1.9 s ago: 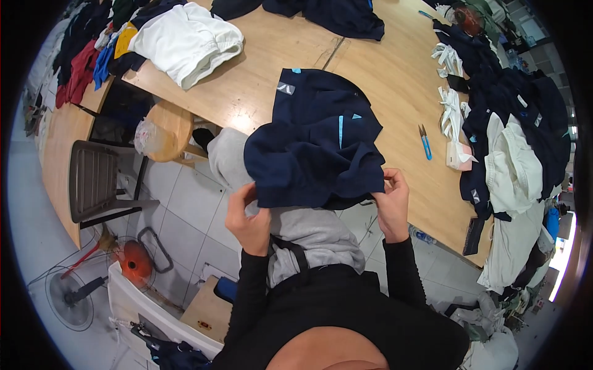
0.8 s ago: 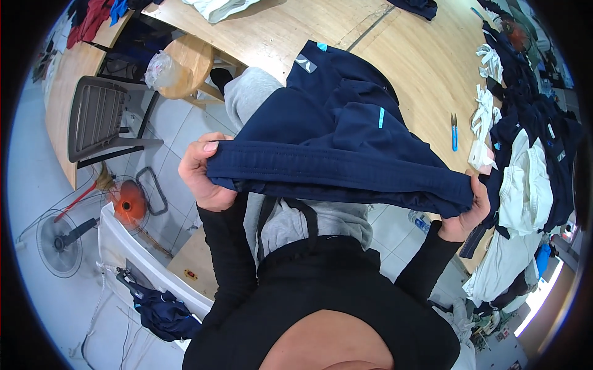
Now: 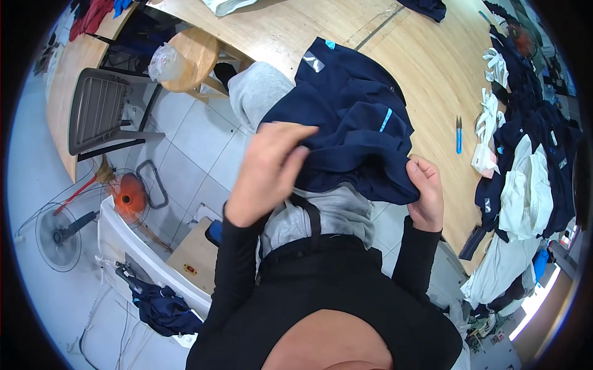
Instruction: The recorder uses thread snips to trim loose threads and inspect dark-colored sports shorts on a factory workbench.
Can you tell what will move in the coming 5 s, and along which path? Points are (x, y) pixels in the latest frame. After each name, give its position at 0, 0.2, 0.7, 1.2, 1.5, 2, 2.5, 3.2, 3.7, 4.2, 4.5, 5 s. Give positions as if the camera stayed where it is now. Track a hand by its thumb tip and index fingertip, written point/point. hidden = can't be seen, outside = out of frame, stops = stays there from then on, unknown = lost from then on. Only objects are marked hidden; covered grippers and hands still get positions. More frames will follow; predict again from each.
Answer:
navy sports shorts: (345, 125) (340, 116) (342, 116) (342, 116) (345, 115) (341, 113) (337, 114) (351, 120) (355, 122) (347, 108) (342, 105) (341, 106)
blue thread snips: (459, 136) (459, 136) (459, 136) (459, 136) (460, 135) (402, 163) (355, 188) (432, 134) (476, 146) (447, 148) (452, 149) (452, 149)
left hand: (285, 145)/(291, 130) (318, 173)/(325, 154) (333, 192)/(331, 149) (315, 187)/(318, 158) (322, 185)/(311, 153) (319, 179)/(310, 153) (318, 193)/(313, 162) (310, 164)/(299, 134) (281, 156)/(272, 133) (275, 143)/(271, 109) (274, 137)/(265, 102) (240, 133)/(239, 105)
right hand: (409, 165)/(403, 171) (416, 151)/(415, 147) (344, 182)/(347, 166) (393, 143)/(390, 148) (458, 132)/(462, 129) (390, 166)/(397, 143) (341, 196)/(352, 177) (408, 127)/(411, 132) (467, 128)/(464, 132) (440, 151)/(451, 145) (397, 133)/(406, 120) (398, 124)/(393, 117)

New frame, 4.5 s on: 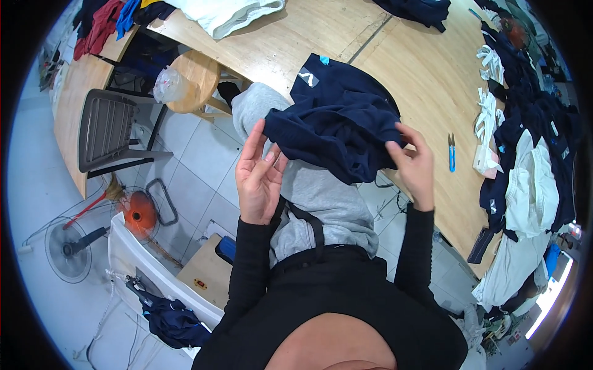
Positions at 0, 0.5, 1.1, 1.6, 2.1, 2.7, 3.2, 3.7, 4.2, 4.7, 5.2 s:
navy sports shorts: (338, 120) (337, 120) (338, 120) (336, 119) (343, 131) (340, 127) (331, 129) (341, 127) (358, 136) (348, 135) (358, 131)
blue thread snips: (452, 154) (452, 154) (452, 154) (452, 154) (452, 154) (452, 154) (452, 154) (452, 154) (451, 154) (414, 132) (340, 150)
left hand: (274, 154)/(264, 122) (242, 152)/(240, 124) (242, 160)/(239, 128) (244, 159)/(241, 127) (271, 175)/(266, 159) (303, 167)/(296, 156) (265, 115)/(263, 118) (258, 124)/(264, 135) (285, 130)/(292, 138) (278, 130)/(285, 136) (288, 133)/(294, 138)
right hand: (395, 143)/(403, 130) (395, 134)/(390, 127) (410, 138)/(402, 125) (411, 134)/(402, 123) (422, 149)/(419, 138) (328, 176)/(334, 161) (313, 179)/(323, 168) (354, 149)/(361, 144) (437, 153)/(448, 151) (413, 136)/(412, 130) (331, 154)/(339, 146)

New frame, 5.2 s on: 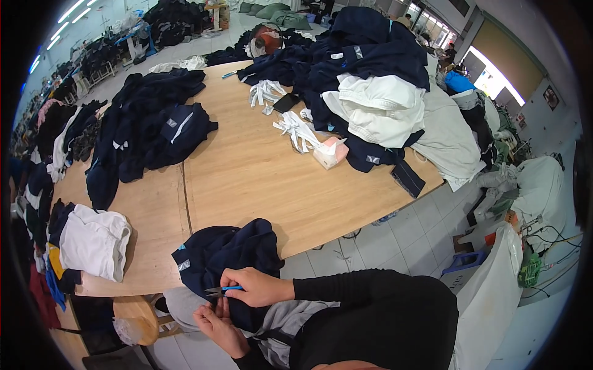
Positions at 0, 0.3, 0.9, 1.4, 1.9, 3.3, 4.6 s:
navy sports shorts: (230, 264) (229, 263) (228, 262) (226, 265) (222, 263) (228, 272) (217, 278)
blue thread snips: (224, 290) (223, 298) (223, 300) (222, 301) (224, 296) (291, 189) (273, 208)
left hand: (199, 308)/(207, 306) (199, 307)/(207, 306) (199, 307)/(207, 306) (203, 307)/(210, 307) (213, 298)/(221, 302) (192, 341)/(183, 342) (185, 354)/(183, 331)
right hand: (228, 295)/(226, 286) (229, 300)/(230, 294) (232, 303)/(234, 297) (230, 303)/(231, 298) (232, 292)/(231, 289) (294, 188)/(294, 186) (276, 206)/(266, 207)

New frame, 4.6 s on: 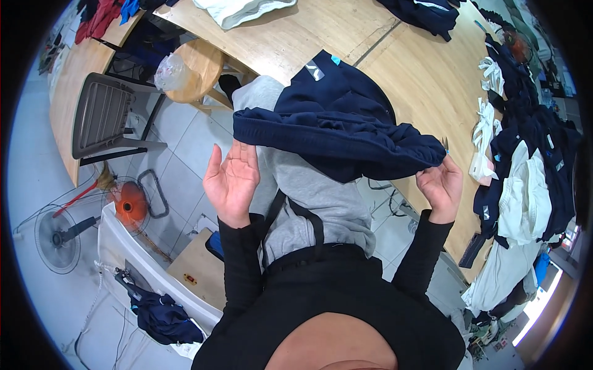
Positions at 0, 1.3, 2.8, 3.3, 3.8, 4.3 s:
blue thread snips: (446, 148) (446, 148) (377, 193) (375, 198) (444, 154) (448, 156)
left hand: (213, 146)/(241, 125) (342, 157)/(343, 143) (349, 198)/(331, 164) (351, 201)/(334, 166) (347, 203)/(334, 150) (329, 180)/(342, 146)
right hand: (442, 150)/(435, 139) (440, 159)/(447, 151) (364, 201)/(380, 185) (364, 203)/(379, 187) (438, 146)/(450, 145) (363, 195)/(373, 162)

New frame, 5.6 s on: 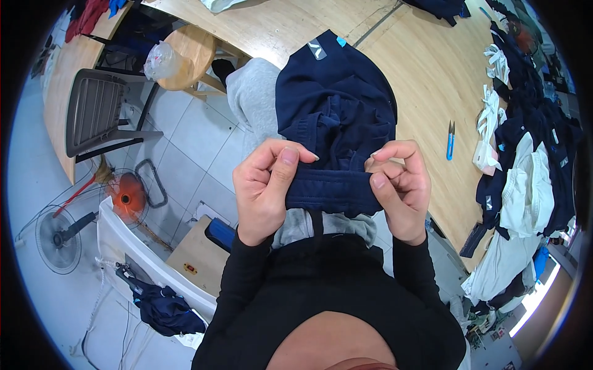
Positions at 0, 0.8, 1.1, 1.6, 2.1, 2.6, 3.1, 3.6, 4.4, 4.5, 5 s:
navy sports shorts: (337, 125) (342, 107) (363, 98) (408, 108) (303, 146) (332, 134) (339, 134) (334, 132) (335, 141) (334, 141) (340, 132)
white fabric strip: hidden hidden hidden hidden hidden hidden (504, 135) (512, 140) (327, 133) (322, 127) (340, 144)
left hand: (290, 150)/(307, 155) (340, 170)/(344, 160) (332, 157)/(338, 146) (362, 194)/(383, 146) (137, 165)/(147, 139) (305, 112)/(318, 112) (307, 105)/(324, 105) (302, 106)/(321, 105) (300, 112)/(327, 107) (304, 96)/(329, 104) (353, 142)/(354, 137)
right hand: (373, 176)/(378, 154) (373, 165)/(385, 150) (345, 176)/(370, 137) (367, 201)/(378, 187) (493, 131)/(493, 132) (490, 135)/(489, 136) (504, 139)/(505, 138) (520, 148)/(517, 146) (354, 164)/(354, 157) (349, 170)/(352, 163) (355, 174)/(362, 164)

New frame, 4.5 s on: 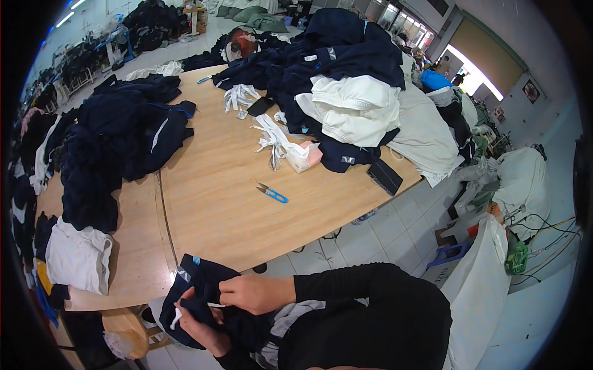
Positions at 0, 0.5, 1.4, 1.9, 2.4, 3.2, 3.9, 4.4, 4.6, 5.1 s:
navy sports shorts: (215, 303) (205, 300) (205, 300) (206, 300) (205, 300) (207, 302) (184, 326) (201, 321) (202, 317) (191, 320)
white fabric strip: (199, 307) (214, 304) (230, 317) (227, 322) (216, 314) (210, 324) (209, 325) (227, 328) (231, 330) (209, 324)
left hand: (176, 305)/(190, 291) (223, 290)/(222, 287) (221, 310)/(220, 320) (234, 318)/(226, 319) (207, 319)/(211, 321) (202, 326)/(208, 328) (183, 338)/(196, 341) (210, 338)/(217, 342) (215, 335)/(217, 336) (206, 315)/(213, 304)
right hand: (236, 306)/(231, 302) (230, 309)/(225, 303) (223, 305)/(224, 303) (223, 312)/(226, 308) (216, 315)/(211, 308) (217, 317)/(216, 312) (211, 301)/(229, 307) (222, 305)/(239, 305) (225, 311)/(241, 310) (218, 328)/(205, 317)

